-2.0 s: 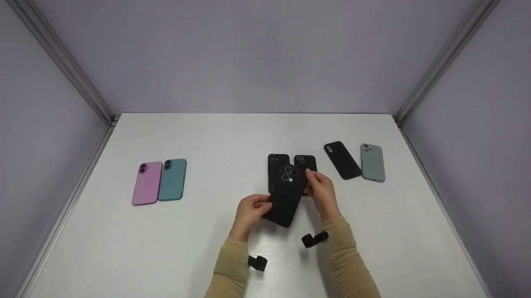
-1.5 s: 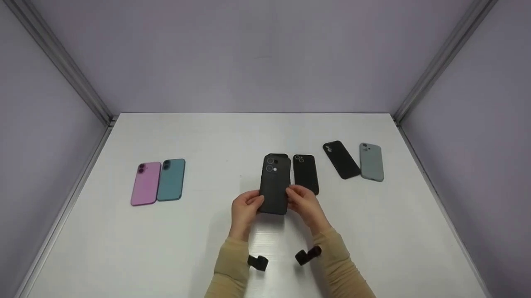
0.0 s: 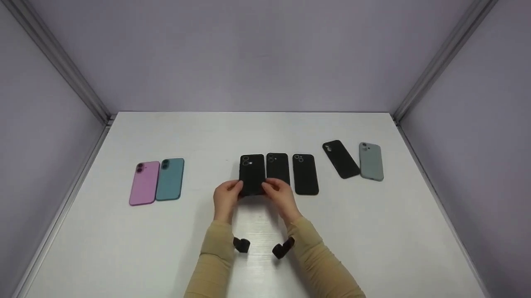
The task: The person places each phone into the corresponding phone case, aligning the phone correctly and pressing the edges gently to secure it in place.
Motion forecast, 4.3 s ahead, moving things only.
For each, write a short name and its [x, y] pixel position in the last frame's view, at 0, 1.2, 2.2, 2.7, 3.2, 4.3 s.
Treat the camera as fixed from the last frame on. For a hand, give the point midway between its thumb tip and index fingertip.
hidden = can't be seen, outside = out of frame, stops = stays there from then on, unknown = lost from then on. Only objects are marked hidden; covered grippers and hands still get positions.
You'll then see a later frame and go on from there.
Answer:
left hand: [243, 180] [236, 175] [238, 179] [239, 181] [237, 180] [172, 179]
right hand: [265, 181] [259, 180] [257, 184] [256, 186] [258, 185] [302, 179]

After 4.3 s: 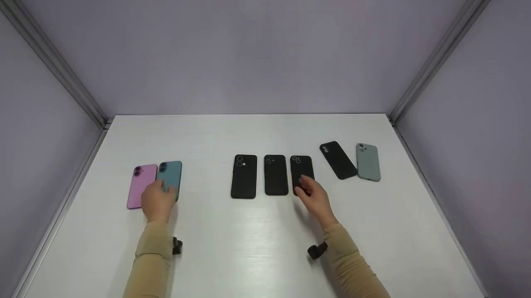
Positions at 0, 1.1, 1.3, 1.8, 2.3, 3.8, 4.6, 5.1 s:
pink phone: [142, 185] [142, 185] [142, 185] [143, 186] [142, 186] [179, 169] [251, 175] [268, 178]
left hand: [169, 182] [142, 191] [143, 193] [144, 194] [145, 195] [174, 175] [246, 182] [262, 185]
right hand: [299, 181] [332, 182] [333, 181] [335, 181] [336, 181] [308, 174] [284, 176] [281, 176]

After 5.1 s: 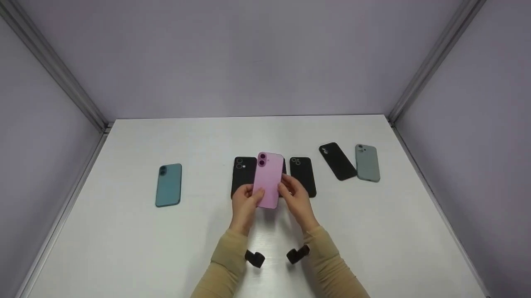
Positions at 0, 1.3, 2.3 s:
pink phone: [268, 180] [279, 187] [282, 192]
left hand: [262, 187] [272, 190] [275, 194]
right hand: [280, 178] [288, 185] [333, 160]

